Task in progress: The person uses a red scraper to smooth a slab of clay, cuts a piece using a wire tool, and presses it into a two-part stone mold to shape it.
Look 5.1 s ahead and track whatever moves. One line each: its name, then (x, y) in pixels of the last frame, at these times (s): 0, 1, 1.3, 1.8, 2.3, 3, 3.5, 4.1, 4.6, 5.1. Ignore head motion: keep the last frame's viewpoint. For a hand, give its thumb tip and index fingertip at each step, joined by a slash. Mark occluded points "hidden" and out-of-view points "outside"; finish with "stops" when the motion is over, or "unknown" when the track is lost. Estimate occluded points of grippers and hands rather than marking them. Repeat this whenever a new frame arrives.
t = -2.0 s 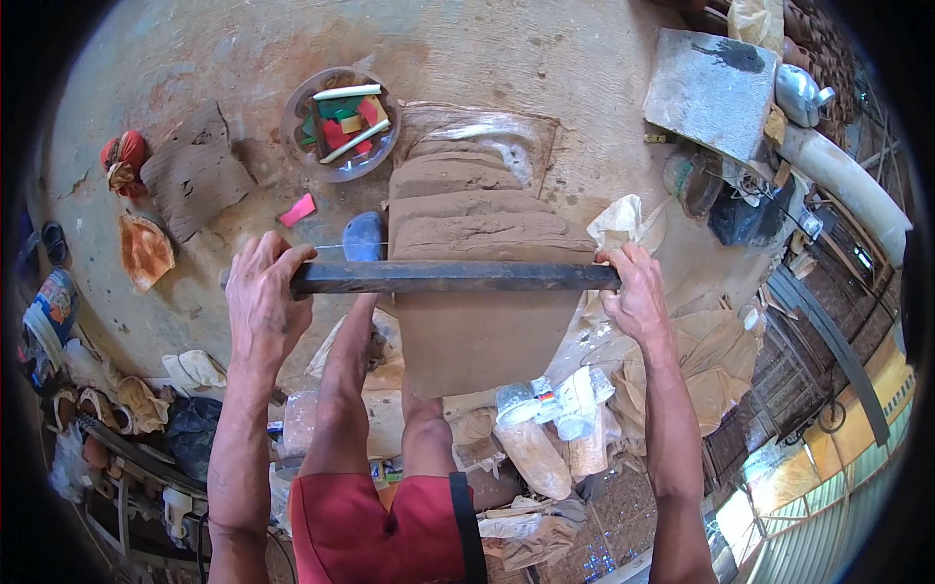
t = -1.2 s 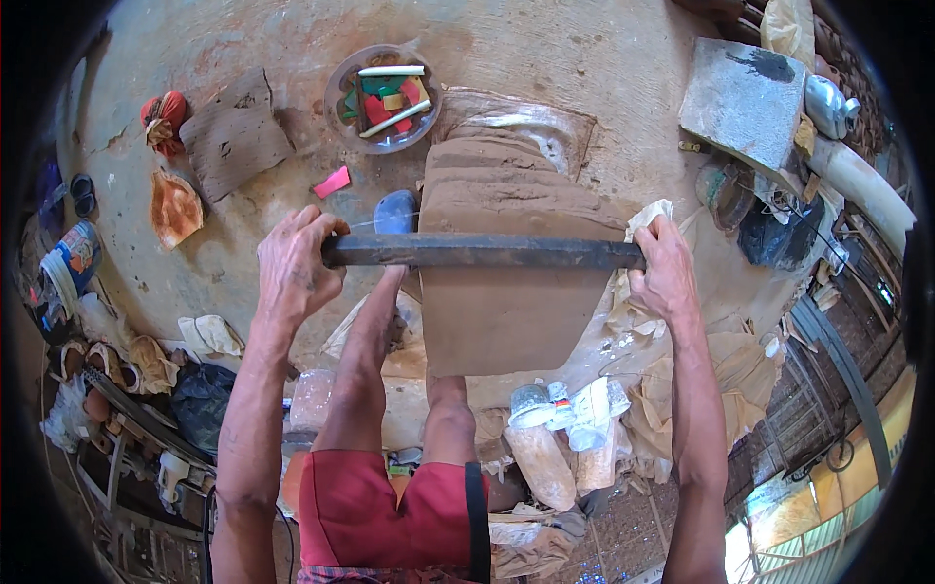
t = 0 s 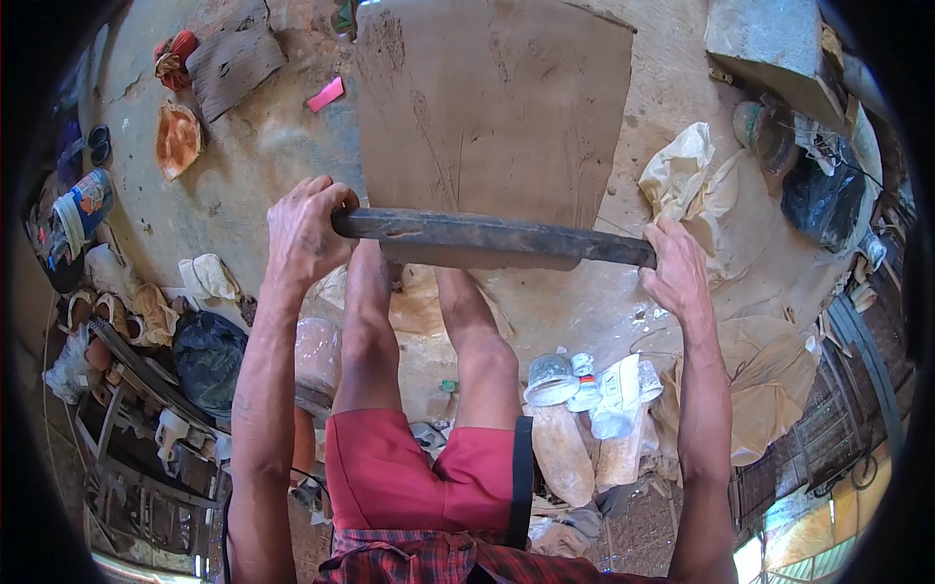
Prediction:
dark bow-shaped wire clay cutter: (494, 235) (509, 304) (522, 331) (746, 191) (648, 91) (661, 90) (661, 90) (661, 90) hidden hidden
rectangular brown clay slab: (494, 124) (494, 124) (494, 124) (494, 124) (494, 124) (494, 124) (514, 126) (142, 239) (176, 230) (183, 146)
left hand: (342, 227)/(346, 207) (355, 278)/(362, 258) (371, 306)/(374, 288) (399, 280)/(367, 222) (385, 253)/(384, 228) (401, 285)/(439, 209) (420, 280)/(483, 196) (54, 392)/(60, 299) (133, 261)/(143, 241) (149, 182)/(155, 171)
right hand: (652, 266)/(653, 244) (606, 332)/(613, 312) (603, 354)/(610, 337) (617, 306)/(633, 288) (603, 122)/(585, 134) (488, 263)/(485, 271) (505, 276)/(517, 275) (276, 261)/(264, 219) (190, 210)/(207, 191) (171, 133)/(181, 121)

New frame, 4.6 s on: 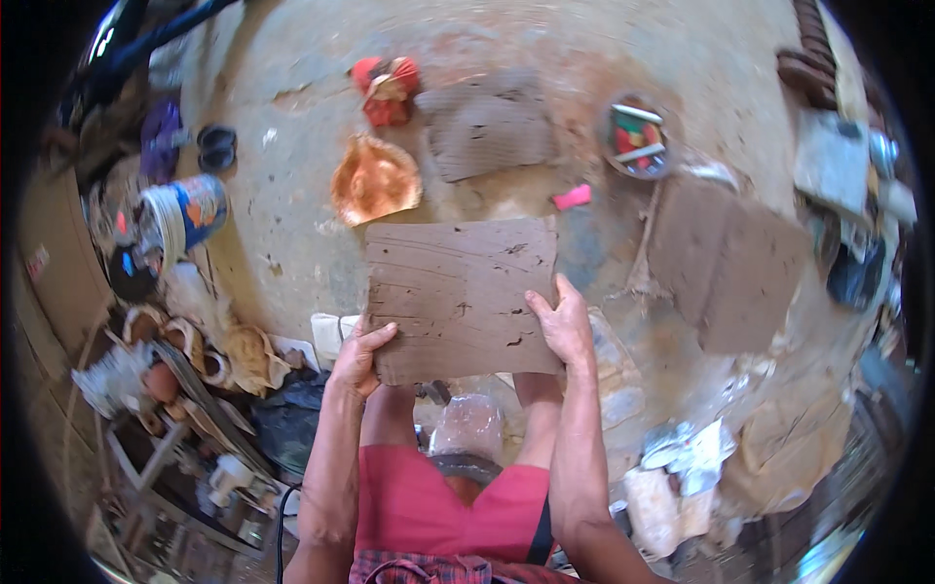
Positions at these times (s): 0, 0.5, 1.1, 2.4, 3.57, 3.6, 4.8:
rectangular brown clay slab: (462, 299) (385, 194) (399, 178) (411, 189) (408, 191) (404, 191) (392, 196)
left hand: (395, 322)/(389, 298) (338, 220)/(337, 209) (348, 208)/(345, 200) (342, 176)/(350, 165) (357, 213)/(338, 197) (355, 215)/(334, 200) (354, 213)/(331, 194)
right hand: (529, 290)/(540, 274) (402, 177)/(413, 168) (419, 162)/(432, 152) (424, 160)/(439, 148) (414, 181)/(430, 154) (406, 180)/(424, 152) (353, 207)/(357, 169)

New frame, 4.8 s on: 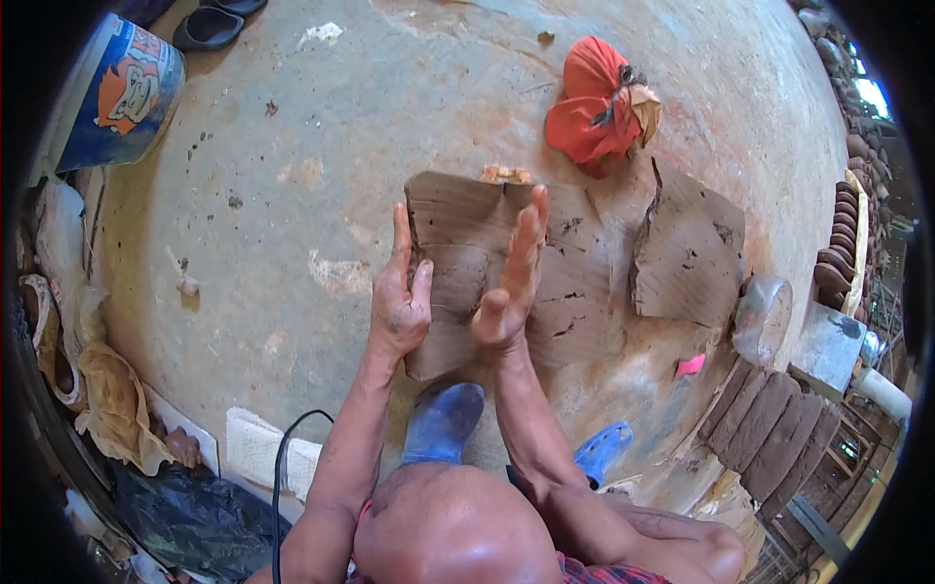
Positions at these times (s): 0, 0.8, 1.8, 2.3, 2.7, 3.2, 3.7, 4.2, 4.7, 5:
rectangular brown clay slab: (489, 270) (505, 278) (507, 270) (509, 276) (504, 271) (504, 267) (513, 281) (493, 271) (510, 270) (513, 268)
orange-stained stone mold half: (505, 175) (505, 175) (505, 175) (505, 175) (505, 175) (505, 175) (510, 171) (523, 173) (542, 173) (544, 172)
left hand: (424, 274)/(399, 208) (367, 250)/(398, 218) (393, 262)/(387, 228) (396, 244)/(399, 198) (368, 233)/(375, 199) (405, 241)/(390, 192) (389, 237)/(396, 209) (398, 227)/(405, 198) (419, 194)/(424, 165) (421, 193)/(428, 165)
right hand: (477, 275)/(510, 195) (419, 313)/(455, 238) (409, 228)/(489, 159) (391, 282)/(417, 203) (384, 336)/(378, 252) (396, 381)/(378, 310) (505, 349)/(571, 272) (645, 306)/(620, 238) (597, 215)/(548, 207) (576, 200)/(533, 210)

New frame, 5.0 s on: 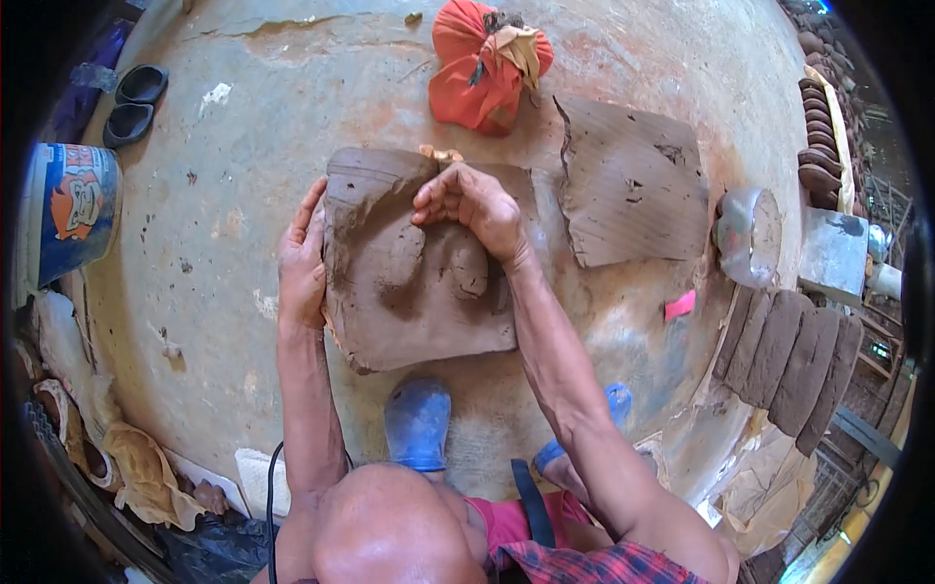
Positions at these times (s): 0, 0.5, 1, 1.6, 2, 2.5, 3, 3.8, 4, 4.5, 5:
rectangular brown clay slab: (427, 260) (429, 268) (422, 276) (425, 283) (434, 285) (426, 282) (456, 276) (412, 280) (433, 278) (420, 273) (448, 263)
orange-stained stone mold half: (440, 155) (441, 160) (417, 166) (416, 175) (423, 180) (422, 172) (419, 176) (409, 182) (421, 181) (439, 173) (455, 166)
left hand: (321, 215)/(325, 186) (325, 233)/(326, 201) (316, 266)/(315, 234) (317, 288)/(314, 257) (319, 273)/(315, 243) (315, 281)/(317, 250) (313, 280)/(319, 255) (331, 267)/(329, 237) (340, 266)/(335, 236) unknown
right hand: (466, 173)/(430, 197) (516, 209)/(477, 192) (530, 252)/(525, 211) (526, 289)/(540, 242) (452, 254)/(481, 224) (461, 263)/(458, 238) (394, 329)/(411, 259) (426, 143)/(437, 88) (455, 128)/(463, 64) (424, 106)/(431, 66) (468, 191)/(471, 165)

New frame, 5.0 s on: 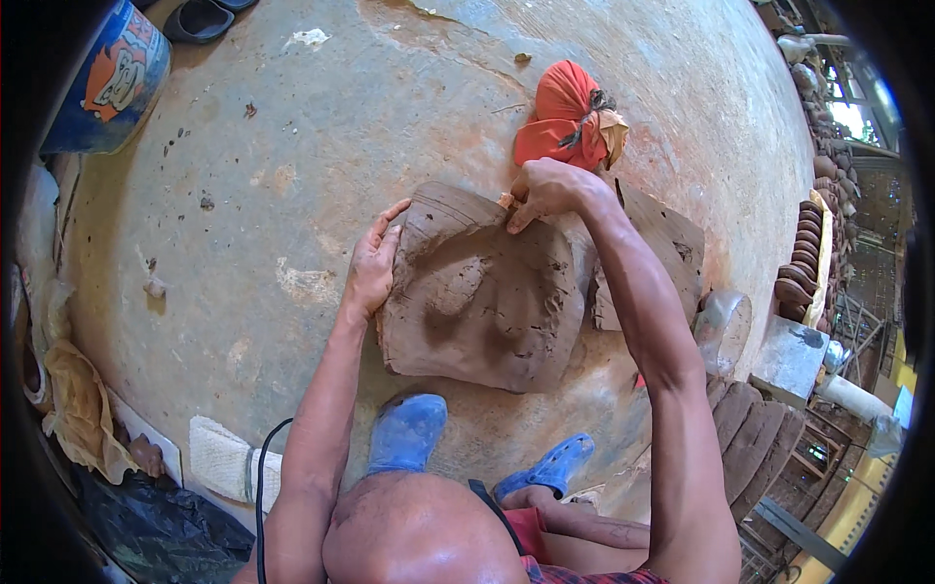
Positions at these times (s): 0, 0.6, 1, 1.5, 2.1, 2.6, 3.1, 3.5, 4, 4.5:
rectangular brown clay slab: (479, 289) (478, 288) (476, 291) (470, 298) (468, 295) (461, 286) (442, 284) (441, 278) (440, 278) (447, 282)
orange-stained stone mold half: (505, 201) (508, 203) (494, 199) (480, 200) (474, 197) (436, 190) (403, 192) (405, 188) stops
left hand: (395, 229)/(408, 205) (397, 227)/(410, 205) (385, 236)/(399, 217) (369, 268)/(374, 245) (364, 270)/(374, 251) (350, 294)/(353, 275) (335, 302)/(330, 280) stops
right hand: (517, 230)/(522, 206) (517, 232)/(530, 210) (505, 223)/(509, 197) (489, 253)/(563, 226) (513, 260)/(575, 241) (495, 246)/(546, 222) (484, 240)/(542, 234) (494, 244)/(551, 248) (507, 254)/(557, 260) (517, 274)/(571, 273)

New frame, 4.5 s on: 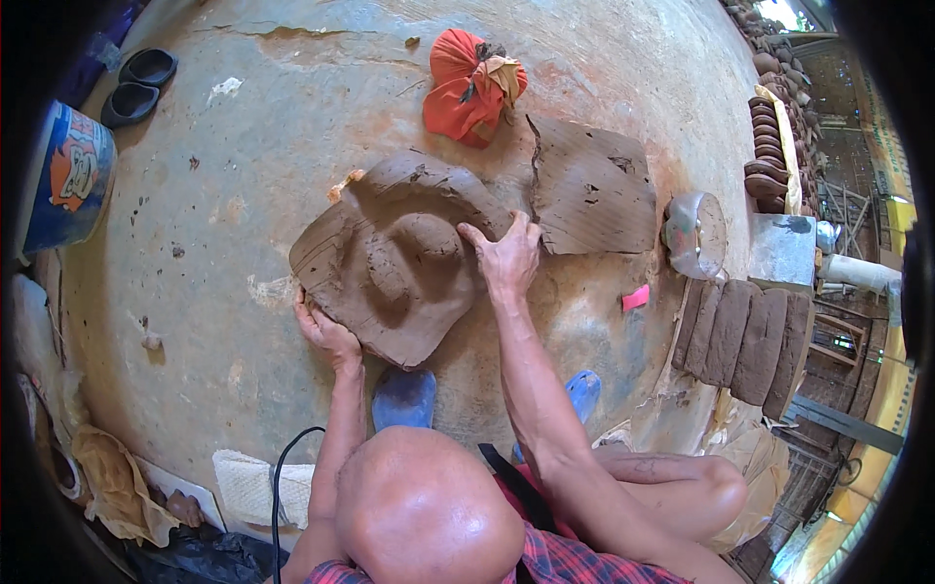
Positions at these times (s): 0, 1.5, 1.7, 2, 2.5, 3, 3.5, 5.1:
orange-stained stone mold half: (345, 184) (333, 183) (329, 186) (336, 183) (329, 181) (338, 177) (399, 150) (404, 141)
left hand: (311, 302)/(304, 282) (302, 302)/(296, 282) (298, 299)/(293, 281) (303, 298)/(299, 280) (297, 298)/(295, 279) (299, 294)/(292, 273) (300, 225)/(300, 206) (301, 213)/(308, 198)
right hand: (461, 228)/(514, 212) (463, 246)/(491, 252) (461, 241)/(490, 249) (467, 232)/(495, 248) (469, 248)/(488, 259) (496, 269)/(529, 270) (377, 293)/(408, 207) (387, 305)/(413, 234)

